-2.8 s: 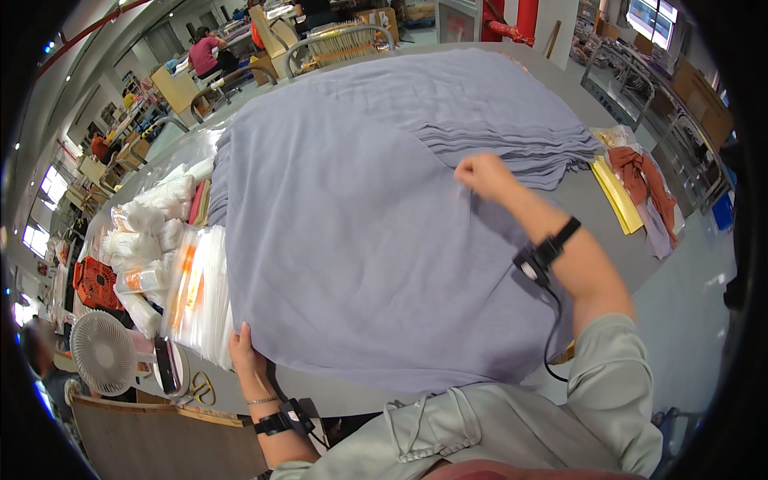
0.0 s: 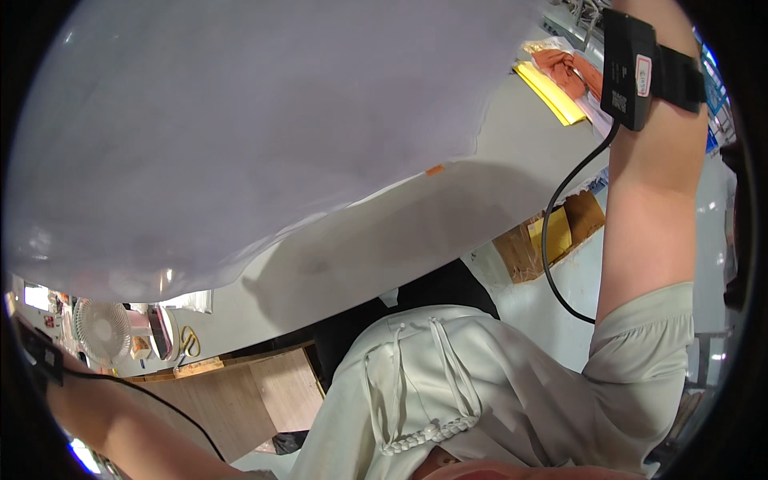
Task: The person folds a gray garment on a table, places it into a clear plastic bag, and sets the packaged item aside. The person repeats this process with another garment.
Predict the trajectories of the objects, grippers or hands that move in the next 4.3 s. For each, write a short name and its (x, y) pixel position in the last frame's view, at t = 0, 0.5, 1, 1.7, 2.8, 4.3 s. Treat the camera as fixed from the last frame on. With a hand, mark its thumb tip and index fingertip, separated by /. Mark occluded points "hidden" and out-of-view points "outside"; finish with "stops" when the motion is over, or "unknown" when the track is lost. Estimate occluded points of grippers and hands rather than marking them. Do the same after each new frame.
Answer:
gray-lavender cloth garment: hidden hidden (304, 36) (370, 202) (374, 205) (360, 217)

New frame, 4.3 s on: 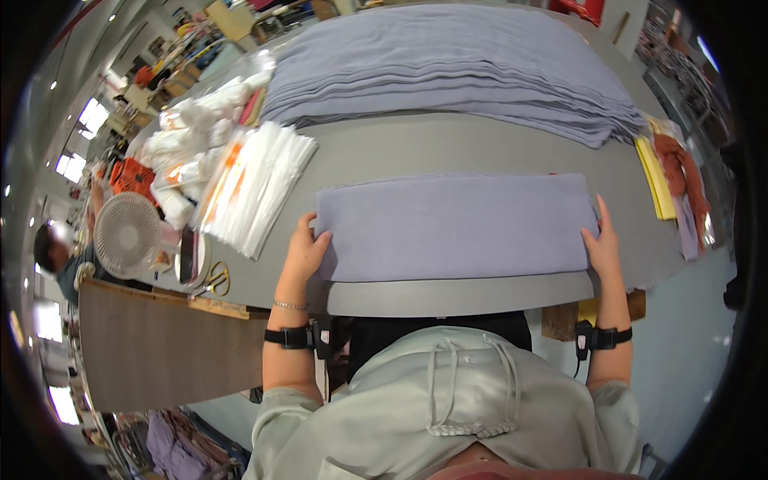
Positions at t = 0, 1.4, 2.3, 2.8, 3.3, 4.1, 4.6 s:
gray-lavender cloth garment: (454, 226) (506, 226) (440, 236) (452, 189) (459, 203) (456, 203) (460, 197)
left hand: (327, 233)/(314, 216) (496, 233)/(508, 211) (303, 210)/(300, 190) (319, 172)/(322, 163) (333, 251)/(337, 237) (329, 253)/(334, 244) (314, 241)/(325, 230)
right hand: (583, 230)/(593, 203) (565, 228)/(568, 219) (548, 207)/(550, 184) (571, 157)/(572, 142) (577, 252)/(578, 233) (584, 235)/(582, 224) (576, 233)/(576, 223)

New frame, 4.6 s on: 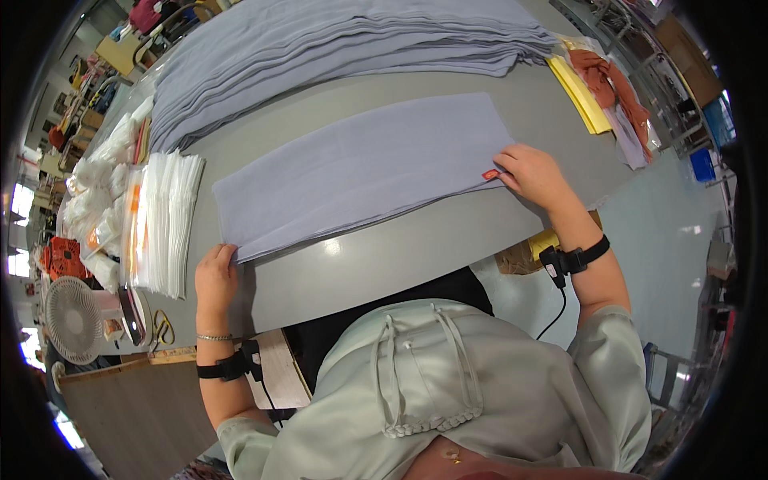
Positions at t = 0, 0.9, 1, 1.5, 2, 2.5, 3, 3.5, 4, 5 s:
gray-lavender cloth garment: (366, 166) (353, 140) (337, 120) (320, 170) (374, 184) (372, 188) (383, 207) (368, 179) (363, 177) (368, 199)
left hand: (228, 264)/(234, 248) (131, 241)/(127, 216) (56, 273)/(47, 253) unknown
right hand: (503, 172)/(500, 161) (600, 79)/(595, 59) (654, 79)/(651, 57) outside (458, 38)/(457, 35) (569, 255)/(571, 251) (533, 265)/(535, 245) (526, 141)/(514, 139) (517, 156)/(518, 138) (498, 122)/(504, 116)

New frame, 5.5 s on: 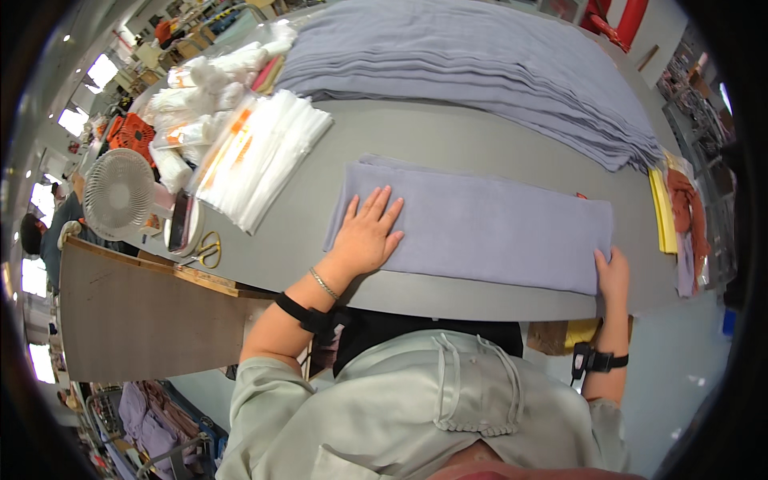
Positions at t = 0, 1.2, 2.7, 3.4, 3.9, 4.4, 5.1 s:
gray-lavender cloth garment: (474, 228) (451, 225) (466, 217) (472, 208) (453, 217) (438, 226) (441, 222)
clear plastic bag with gold print: hidden hidden hidden (234, 151) (358, 216) stops
left hand: (400, 234)/(399, 200) (389, 205)/(382, 186) (350, 190)/(349, 180) (247, 134)/(248, 138) (435, 245)/(439, 237) (334, 288)/(331, 285) (334, 291)/(330, 289)
right hand: (597, 253)/(605, 252) (483, 287)/(495, 240) (484, 238)/(472, 200) (492, 229)/(482, 196) (466, 237)/(460, 205) (459, 243)/(449, 211) (458, 239)/(451, 209)

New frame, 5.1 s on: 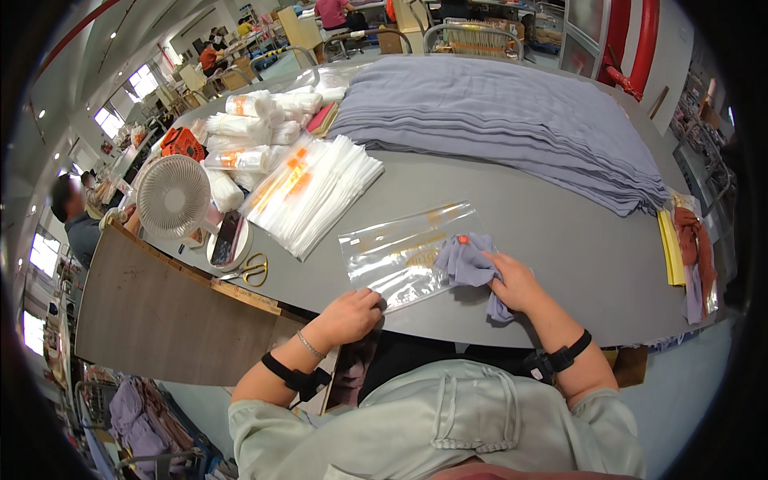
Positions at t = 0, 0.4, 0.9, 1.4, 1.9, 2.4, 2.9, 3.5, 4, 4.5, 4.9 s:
gray-lavender cloth garment: (474, 264) (473, 264) (440, 307) (510, 249) (480, 242) (489, 250) (479, 257) (480, 261) (480, 253) (471, 251) (458, 251)
clear plastic bag with gold print: (406, 254) (407, 252) (444, 241) (483, 239) (478, 241) (485, 253) (476, 257) (478, 261) (477, 255) (469, 253) (457, 253)
left hand: (373, 320)/(370, 318) (376, 312)/(374, 308) (425, 263)/(434, 244) (486, 315)/(493, 292) (504, 327)/(503, 294) (476, 347)/(481, 314) (468, 254)/(466, 226) (472, 268)/(474, 235) (467, 249)/(476, 230) (475, 261)/(475, 233) (495, 272)/(499, 243)
right hand: (488, 279)/(483, 253) (489, 277)/(484, 252) (461, 308)/(438, 283) (523, 262)/(522, 239) (482, 280)/(489, 249) (463, 303)/(455, 275) (496, 282)/(500, 250) (490, 253)/(497, 220) (474, 327)/(464, 288) (471, 334)/(464, 302) (510, 270)/(527, 238)

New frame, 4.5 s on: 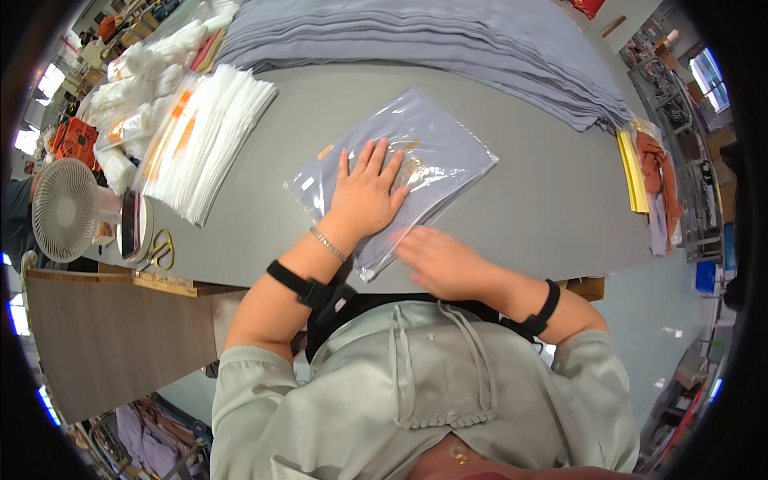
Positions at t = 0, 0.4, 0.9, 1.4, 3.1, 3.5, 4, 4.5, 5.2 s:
gray-lavender cloth garment: (396, 174) (379, 176) (384, 180) (386, 175) (321, 238) (288, 284) (231, 370) (219, 324) (240, 318)
clear plastic bag with gold print: (394, 176) (379, 178) (384, 182) (386, 177) (322, 240) (286, 285) (230, 371) (221, 325) (242, 319)
left hand: (403, 186)/(399, 152) (429, 197)/(430, 161) (411, 187)/(426, 160) (407, 214)/(407, 177) (324, 301)/(337, 282) (280, 322)/(271, 298) (222, 404)/(212, 386) (223, 342)/(224, 335) (259, 326)/(261, 322)
right hand: (410, 277)/(395, 239) (447, 192)/(466, 154) (458, 204)/(455, 188) (389, 283)/(386, 277) (344, 214)/(340, 173) (340, 336)/(303, 310) outside (270, 465)/(238, 462) (133, 347)/(180, 412)

